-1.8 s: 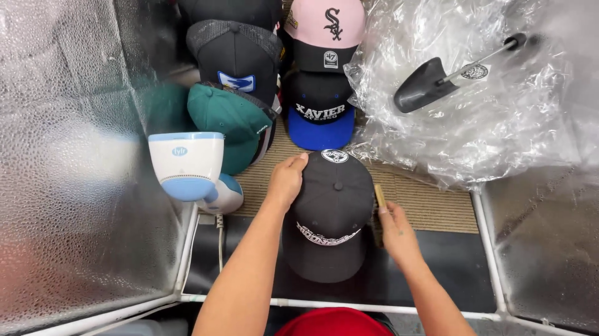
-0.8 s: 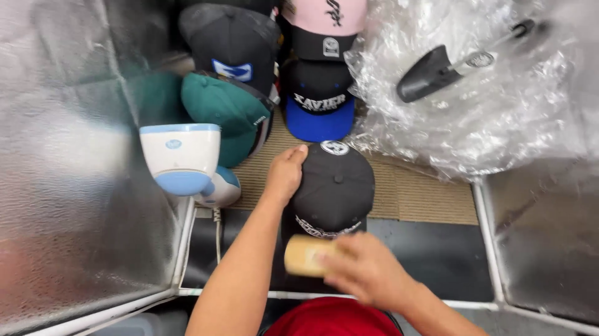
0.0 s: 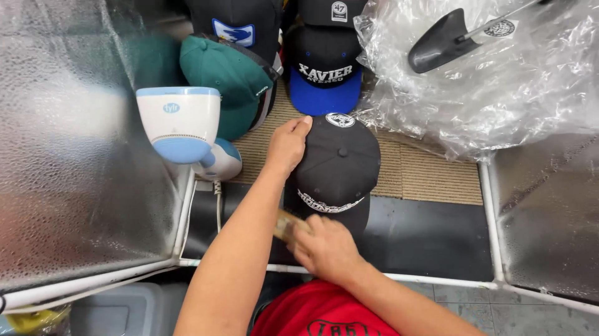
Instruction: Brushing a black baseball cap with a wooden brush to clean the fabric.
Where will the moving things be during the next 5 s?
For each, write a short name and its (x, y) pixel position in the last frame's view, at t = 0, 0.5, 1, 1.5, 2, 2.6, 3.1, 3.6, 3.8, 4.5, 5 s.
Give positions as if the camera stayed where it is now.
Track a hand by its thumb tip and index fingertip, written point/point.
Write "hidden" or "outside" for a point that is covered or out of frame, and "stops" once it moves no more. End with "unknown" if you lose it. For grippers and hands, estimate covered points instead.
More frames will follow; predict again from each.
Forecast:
wooden brush: (293, 230) (326, 244) (360, 216) (404, 190) (329, 193) (391, 154) (332, 157) (390, 163) (405, 149) (381, 164) (387, 173)
left hand: (307, 118)/(311, 121) (307, 117)/(311, 120) (309, 116)/(308, 118) (308, 114)/(308, 116) (312, 118)/(310, 119) (301, 120)/(287, 129) (308, 122)/(294, 124) (305, 124)/(295, 126) (303, 125)/(292, 127) (300, 125)/(293, 125) (330, 112)/(324, 110)
right hand: (291, 245)/(298, 228) (334, 259)/(332, 231) (369, 228)/(370, 204) (401, 204)/(421, 186) (337, 217)/(341, 191) (397, 156)/(396, 155) (336, 184)/(335, 156) (401, 159)/(394, 156) (411, 149)/(417, 138) (380, 141)/(376, 142) (392, 169)/(395, 162)

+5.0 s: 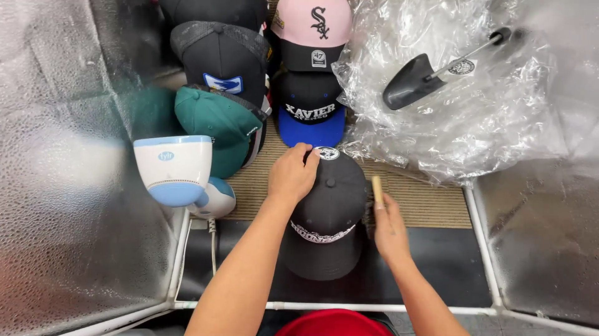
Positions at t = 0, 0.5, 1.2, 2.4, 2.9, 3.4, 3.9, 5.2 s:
wooden brush: (375, 203) (347, 189) (298, 237) (306, 287) (356, 245) (382, 230) (322, 259) (368, 233)
right hand: (379, 200)/(383, 193) (361, 214)/(359, 212) (307, 264)/(299, 244) (320, 297)/(311, 281) (369, 248)/(363, 235) (395, 241)/(389, 220) (327, 279)/(332, 248) (377, 244)/(380, 225)

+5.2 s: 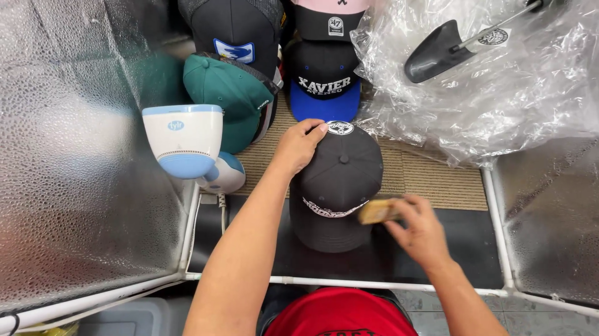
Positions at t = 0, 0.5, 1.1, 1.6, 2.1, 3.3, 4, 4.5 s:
wooden brush: (379, 212) (381, 210) (358, 149) (386, 195) (348, 148) (381, 148) (380, 140) (381, 143)
left hand: (324, 125)/(323, 122) (324, 122)/(323, 119) (323, 125)/(321, 122) (325, 124)/(320, 120) (323, 124)/(320, 122) (350, 177)/(314, 145) stops
right hand: (388, 223)/(392, 204) (389, 224)/(400, 202) (364, 173)/(374, 147) (390, 185)/(392, 182) (356, 171)/(354, 146) (376, 140)/(370, 141) (382, 138)/(383, 138) (379, 142)/(380, 140)

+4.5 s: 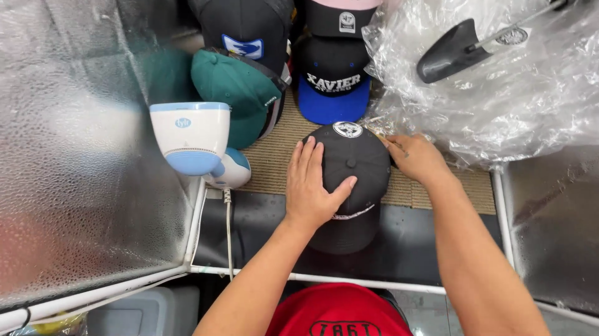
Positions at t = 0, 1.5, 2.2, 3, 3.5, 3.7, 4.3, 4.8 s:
wooden brush: (387, 144) (381, 171) (367, 156) (352, 124) (366, 137) (319, 113) (374, 134) (330, 111)
left hand: (354, 180)/(319, 145) (350, 180)/(320, 147) (372, 189)/(346, 143) (350, 133)/(346, 119) (360, 143)/(363, 129) (324, 116)/(313, 111) (365, 146)/(366, 129) (327, 124)/(315, 117)
right hand: (386, 143)/(387, 140) (393, 189)/(396, 171) (367, 175)/(374, 147) (337, 205)/(342, 184) (337, 198)/(343, 176) stops

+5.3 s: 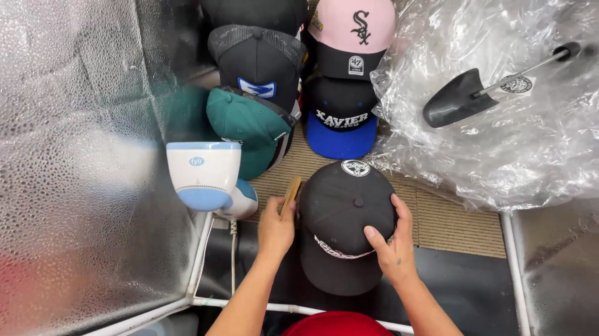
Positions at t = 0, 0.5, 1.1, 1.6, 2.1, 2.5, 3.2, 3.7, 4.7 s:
wooden brush: (291, 199) (292, 192) (292, 219) (310, 192) (323, 166) (310, 181) (323, 160) (325, 161) (337, 157)
left hand: (290, 203)/(287, 201) (297, 206)/(287, 202) (292, 221)/(287, 219) (313, 215)/(301, 198) (323, 179)/(316, 162) (312, 203)/(305, 185) (323, 156)/(315, 157) (334, 155)/(323, 157) (343, 156)/(332, 156)
right hand: (370, 229)/(395, 198) (371, 232)/(397, 200) (350, 223)/(367, 194) (349, 225)/(368, 196) (352, 227)/(376, 197) (351, 229)/(374, 200) (350, 228)/(382, 212) stops

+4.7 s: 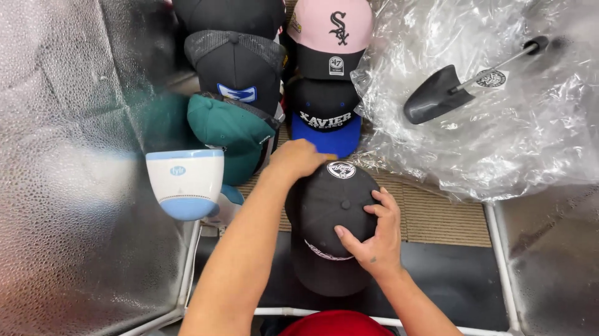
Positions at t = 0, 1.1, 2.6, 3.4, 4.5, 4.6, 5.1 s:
wooden brush: (322, 158) (280, 195) (283, 197) (272, 212) (276, 210) (307, 218) (274, 214)
left hand: (328, 157)/(318, 157) (281, 205)/(273, 202) (283, 214)/(270, 195) (280, 228)/(255, 210) (283, 223)/(258, 207) (314, 244)/(286, 207) (283, 221)/(263, 208)
right hand: (337, 228)/(367, 210) (338, 227)/(369, 212) (364, 196)/(370, 197) (328, 168)/(325, 161) (331, 163)/(328, 160) (336, 158)/(330, 159) (345, 151)/(341, 160)

